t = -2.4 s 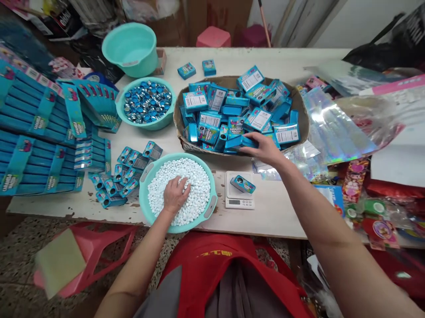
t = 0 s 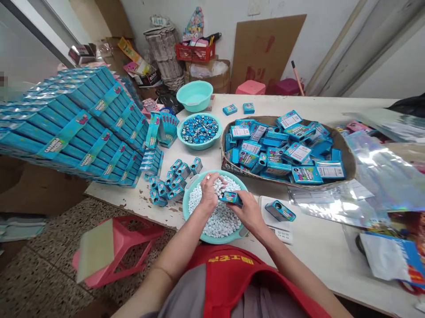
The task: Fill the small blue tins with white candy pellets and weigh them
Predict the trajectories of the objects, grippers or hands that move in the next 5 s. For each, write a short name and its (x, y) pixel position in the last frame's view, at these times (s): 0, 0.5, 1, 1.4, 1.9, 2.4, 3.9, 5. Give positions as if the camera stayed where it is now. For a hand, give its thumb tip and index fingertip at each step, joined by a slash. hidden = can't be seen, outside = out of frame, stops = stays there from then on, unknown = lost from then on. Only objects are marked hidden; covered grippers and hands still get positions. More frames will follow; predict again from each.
small blue tin: (230, 198) (230, 196) (229, 198) (231, 197) (248, 204) (232, 204) (230, 197) (234, 195)
left hand: (219, 173)/(217, 177) (219, 171)/(219, 178) (218, 171)/(219, 181) (217, 171)/(219, 177) (230, 194)/(227, 192) (217, 180)/(216, 183) (224, 174)/(221, 177) (228, 174)/(230, 174)
right hand: (229, 202)/(231, 195) (228, 202)/(232, 194) (227, 203)/(230, 196) (230, 203)/(233, 195) (246, 210)/(251, 202) (231, 209)/(236, 201) (228, 203)/(231, 196) (233, 199)/(236, 192)

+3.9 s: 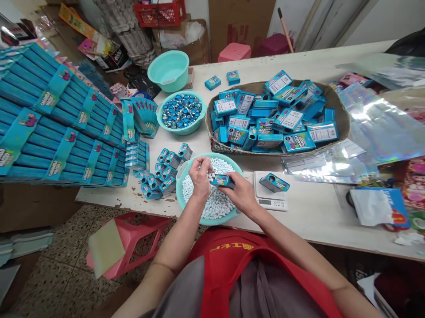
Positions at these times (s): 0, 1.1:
left hand: (209, 157)/(208, 161) (212, 157)/(216, 156)

